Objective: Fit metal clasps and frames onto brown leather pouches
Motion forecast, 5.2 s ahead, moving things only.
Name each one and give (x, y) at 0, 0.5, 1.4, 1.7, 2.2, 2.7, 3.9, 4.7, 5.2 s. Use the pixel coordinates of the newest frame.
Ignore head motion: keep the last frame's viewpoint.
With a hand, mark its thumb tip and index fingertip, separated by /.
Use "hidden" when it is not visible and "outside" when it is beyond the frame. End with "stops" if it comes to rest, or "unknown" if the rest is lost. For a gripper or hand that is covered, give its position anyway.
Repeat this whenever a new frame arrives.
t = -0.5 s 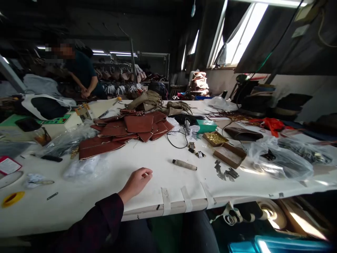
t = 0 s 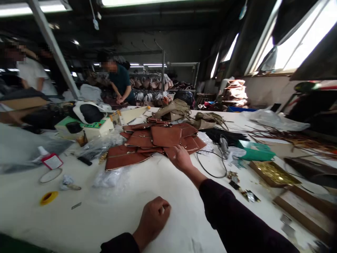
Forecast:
brown leather pouch: (166, 136) (167, 139) outside outside outside outside stops
gold metal clasp: hidden hidden hidden (252, 200) (254, 216) outside outside outside outside
right hand: (171, 156)/(170, 149) (168, 149)/(167, 147) (211, 210)/(208, 201) (250, 204)/(253, 198) (261, 219)/(249, 217) outside outside outside outside

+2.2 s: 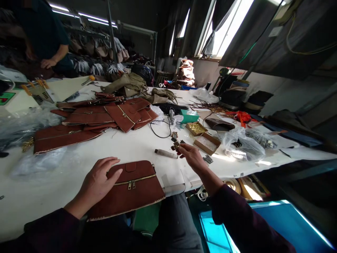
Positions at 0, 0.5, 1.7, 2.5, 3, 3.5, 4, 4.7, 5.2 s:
brown leather pouch: (130, 188) (131, 186) (131, 186) (131, 186) (131, 186) (131, 186) (125, 186) (124, 193) (123, 199)
gold metal clasp: (176, 147) (136, 183) (142, 188) (144, 188) (141, 194) (134, 198) (137, 186) (137, 175) (132, 177)
left hand: (121, 169)/(121, 161) (135, 198)/(132, 179) (140, 180)/(138, 180) (141, 186)/(140, 177) (138, 201)/(139, 185) (127, 208)/(129, 186) (121, 178)/(120, 165) (123, 175)/(122, 170) (122, 183)/(126, 180)
right hand: (178, 146)/(175, 149) (140, 183)/(136, 185) (142, 197)/(140, 192) (151, 195)/(145, 191) (145, 198)/(144, 198) (134, 203)/(135, 206) (136, 186)/(138, 189) (135, 177)/(137, 180) (131, 179)/(134, 182)

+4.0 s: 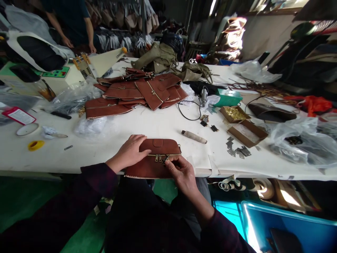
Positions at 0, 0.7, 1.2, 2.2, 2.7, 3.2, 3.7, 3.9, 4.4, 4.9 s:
brown leather pouch: (153, 159) (152, 164) (152, 168) (156, 179) (154, 183) (158, 185) (159, 184) (162, 178) (161, 191) (156, 187)
gold metal clasp: (167, 160) (165, 151) (162, 151) (166, 164) (165, 167) (166, 167) (164, 168) (165, 172) (161, 172) (159, 165)
left hand: (150, 150)/(149, 139) (152, 148)/(151, 144) (153, 154)/(156, 153) (160, 168)/(171, 162) (160, 168)/(162, 168) (161, 168)/(164, 170) (162, 171)/(167, 168) (161, 171)/(166, 166) (161, 174)/(163, 169) (161, 168)/(160, 163)
right hand: (166, 160)/(167, 163) (164, 152)/(165, 156) (161, 153)/(163, 156) (167, 165)/(170, 170) (166, 169)/(169, 173) (166, 169)/(171, 174) (167, 169)/(171, 171) (173, 167)/(175, 158) (166, 166)/(169, 167) (162, 162)/(167, 165)

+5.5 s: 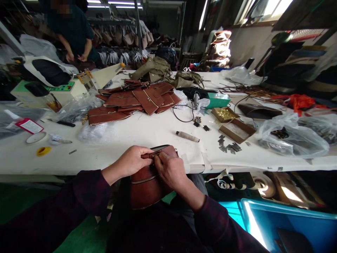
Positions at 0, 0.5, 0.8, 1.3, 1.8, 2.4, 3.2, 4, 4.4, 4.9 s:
brown leather pouch: (152, 180) (157, 181) (162, 169) (163, 179) (163, 182) (159, 192) (146, 172) (148, 167) stops
gold metal clasp: (154, 157) (156, 161) (161, 152) (161, 161) (161, 180) (161, 181) hidden hidden hidden hidden
left hand: (153, 162)/(158, 157) (154, 163)/(158, 160) (157, 151)/(159, 149) (157, 159)/(158, 156) (155, 178)/(156, 179) (155, 178)/(156, 176) (159, 220)/(162, 199) (163, 191)/(165, 174) (159, 186)/(164, 173) (161, 187)/(165, 175)
right hand: (156, 157)/(158, 164) (165, 152)/(170, 143) (171, 149)/(172, 144) (173, 157)/(173, 153) (170, 179)/(168, 170) (169, 180)/(171, 176) (159, 179)/(156, 171) (168, 172)/(171, 175) (167, 172)/(170, 176) (221, 143)/(222, 142)

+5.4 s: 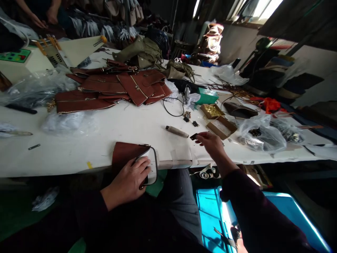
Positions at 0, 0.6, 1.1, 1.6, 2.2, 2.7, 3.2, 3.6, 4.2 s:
small metal backing plate: (194, 137) (154, 167) (186, 140) (150, 168) stops
tape-wrapped hand tool: (177, 131) (177, 131) (177, 131) (177, 131) (177, 131) (175, 130) (165, 144) (157, 154) (165, 158)
right hand: (194, 138)/(194, 140) (158, 161)/(158, 161) (187, 141)/(187, 141) (152, 166)/(150, 167) (153, 165)/(150, 164) (168, 134)/(171, 127) (169, 130)/(163, 131) (151, 143)/(154, 152) (159, 148)/(161, 156)

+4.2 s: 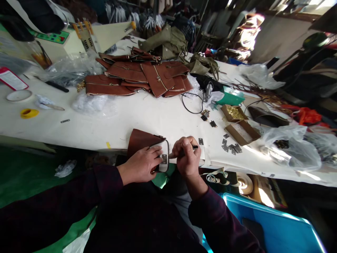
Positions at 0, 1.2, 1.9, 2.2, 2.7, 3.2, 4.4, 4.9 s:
brown leather pouch: (147, 149) (148, 151) (172, 178) (176, 178) (186, 181) (180, 175) (182, 169) (183, 172)
small metal backing plate: (164, 159) (165, 160) (168, 162) (170, 163) (173, 165) (166, 162) (167, 157) (167, 158)
tape-wrapped hand tool: (183, 151) (178, 185) (194, 170) (195, 163) (182, 149) (167, 146) (168, 142) (170, 140)
left hand: (157, 169)/(163, 161) (158, 171)/(165, 161) (166, 163)/(167, 158) (168, 168)/(165, 168) (177, 171)/(173, 169) (176, 168)/(172, 168) (169, 174)/(177, 166) (172, 176)/(179, 167)
right hand: (181, 140)/(180, 148) (169, 165)/(169, 169) (178, 174)/(175, 168) (183, 167)/(180, 159) (180, 152)/(177, 148) (169, 146)/(166, 145) (167, 143)/(166, 141) (167, 142)/(167, 139)

